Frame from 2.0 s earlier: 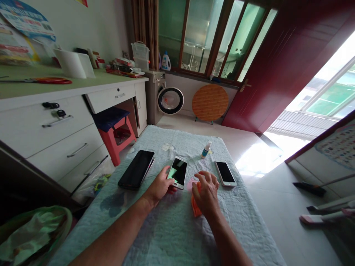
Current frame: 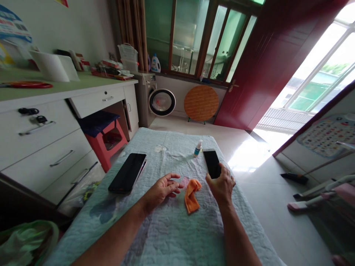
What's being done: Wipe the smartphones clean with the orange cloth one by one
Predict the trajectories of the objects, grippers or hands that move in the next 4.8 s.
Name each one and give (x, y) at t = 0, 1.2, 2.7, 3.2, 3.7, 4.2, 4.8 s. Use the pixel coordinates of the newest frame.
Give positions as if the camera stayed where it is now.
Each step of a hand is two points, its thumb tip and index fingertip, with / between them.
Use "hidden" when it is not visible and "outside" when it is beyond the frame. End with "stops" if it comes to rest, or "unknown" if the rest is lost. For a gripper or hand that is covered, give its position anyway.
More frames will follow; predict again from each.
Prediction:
black smartphone: (128, 172) (128, 172) (151, 164) (171, 181) (169, 188) (173, 193) (179, 191)
orange cloth: (192, 196) (192, 196) (191, 191) (191, 186) (186, 184) (185, 178) (183, 177)
left hand: (180, 184)/(180, 179) (169, 174)/(170, 171) (155, 171)/(150, 156) (171, 188)/(170, 171) (174, 198)/(168, 175) (167, 220)/(174, 180) (179, 213)/(178, 173)
right hand: (209, 174)/(219, 164) (206, 174)/(210, 169) (192, 188)/(189, 188) (193, 185)/(193, 180) (191, 186)/(187, 179) (190, 178)/(186, 174) (185, 179)/(182, 180)

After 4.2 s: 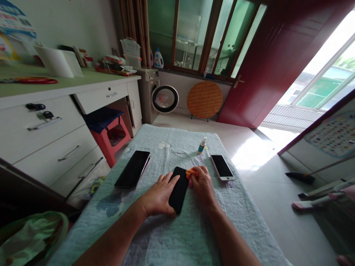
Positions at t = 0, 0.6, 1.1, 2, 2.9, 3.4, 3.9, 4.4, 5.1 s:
black smartphone: (177, 189) (183, 187) (183, 185) (182, 180) (181, 180) (182, 176) (181, 180) stops
orange cloth: (190, 174) (187, 173) (184, 193) (187, 184) (189, 194) (189, 194) (189, 193) (188, 173) (182, 179)
left hand: (172, 215)/(178, 176) (184, 209)/(182, 170) (185, 206)/(182, 168) (179, 201)/(179, 175) (175, 201)/(179, 175) (175, 200)/(178, 175) (175, 201)/(180, 175) (178, 202)/(179, 175) (181, 202)/(181, 174)
right hand: (194, 175)/(190, 171) (189, 176)/(186, 177) (187, 194)/(185, 197) (190, 186)/(186, 186) (194, 197)/(188, 198) (177, 195)/(172, 196) (193, 192)/(189, 195) (190, 172)/(188, 174) (186, 180)/(181, 181)

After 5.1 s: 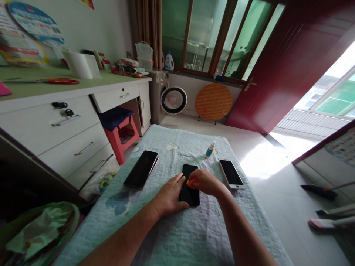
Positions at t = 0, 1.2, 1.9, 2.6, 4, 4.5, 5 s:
orange cloth: (190, 183) (188, 168) (197, 168) (186, 163) (186, 173) (196, 167) (194, 167)
left hand: (187, 208)/(188, 178) (187, 207)/(188, 177) (186, 206)/(186, 180) (187, 206)/(189, 180) (196, 205)/(191, 182) stops
right hand: (193, 184)/(188, 185) (190, 169)/(186, 170) (197, 168)/(195, 168) (187, 169)/(183, 165) (187, 174)/(183, 175) (197, 166)/(195, 167) (196, 167)/(193, 168)

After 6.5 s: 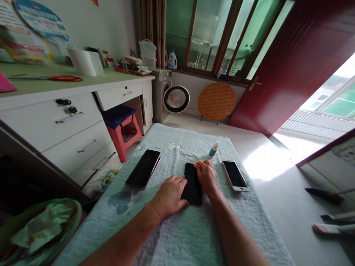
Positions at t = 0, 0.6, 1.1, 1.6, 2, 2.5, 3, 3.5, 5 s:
black smartphone: (192, 184) (191, 186) (192, 176) (192, 183) stops
orange cloth: (196, 166) (188, 175) (186, 188) (200, 169) (195, 171) (193, 170) (201, 169) (198, 179) (196, 163)
left hand: (188, 203)/(189, 187) (187, 202)/(187, 166) (189, 205)/(187, 170) (190, 204)/(189, 178) stops
right hand: (198, 166)/(194, 166) (189, 177)/(183, 179) (189, 189)/(184, 195) (200, 168)/(199, 170) (195, 172)/(193, 173) (194, 171)/(191, 172) (202, 169)/(199, 170) (199, 178)/(198, 180) (197, 161)/(196, 164)

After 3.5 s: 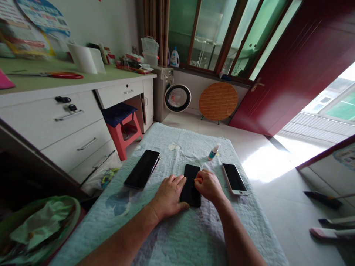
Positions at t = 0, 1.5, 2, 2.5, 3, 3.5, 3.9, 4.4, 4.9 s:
orange cloth: (197, 181) (195, 164) (200, 175) (201, 200) (201, 207) (188, 206) (188, 206) (188, 205) (194, 209)
left hand: (189, 207)/(187, 180) (191, 206)/(188, 179) (190, 206)/(188, 180) (190, 205)/(188, 180) (189, 192)/(188, 177) stops
right hand: (198, 181)/(197, 183) (196, 163)/(195, 166) (201, 173)/(201, 178) (203, 199)/(202, 206) (201, 205)/(199, 208) (188, 204)/(187, 204) (188, 205)/(187, 204) (189, 204)/(187, 205) (196, 208)/(192, 210)

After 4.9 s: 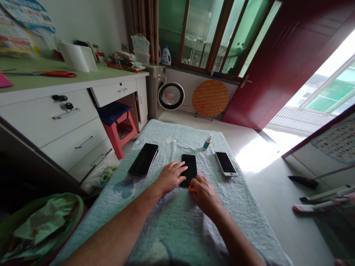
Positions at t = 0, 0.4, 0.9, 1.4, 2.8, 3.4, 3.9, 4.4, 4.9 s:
black smartphone: (189, 170) (189, 171) (188, 171) (189, 171) (188, 174) (188, 174) (187, 175) (188, 162) (188, 175)
orange cloth: (192, 189) (201, 187) (191, 170) (191, 159) (184, 165) (183, 164) (182, 160) (182, 176) (182, 159)
left hand: (185, 178)/(188, 168) (185, 178)/(187, 166) (185, 177)/(187, 167) (184, 177)/(185, 166) (186, 186)/(183, 159) (188, 188)/(183, 156) (188, 187)/(181, 154) (186, 185)/(180, 154) (189, 187)/(179, 155)
right hand: (193, 188)/(190, 190) (201, 187)/(199, 189) (189, 170)/(189, 173) (191, 159)/(190, 161) (185, 166)/(182, 169) (184, 165)/(182, 168) (181, 163)/(179, 165) (183, 184)/(180, 184) (182, 166)/(180, 169)

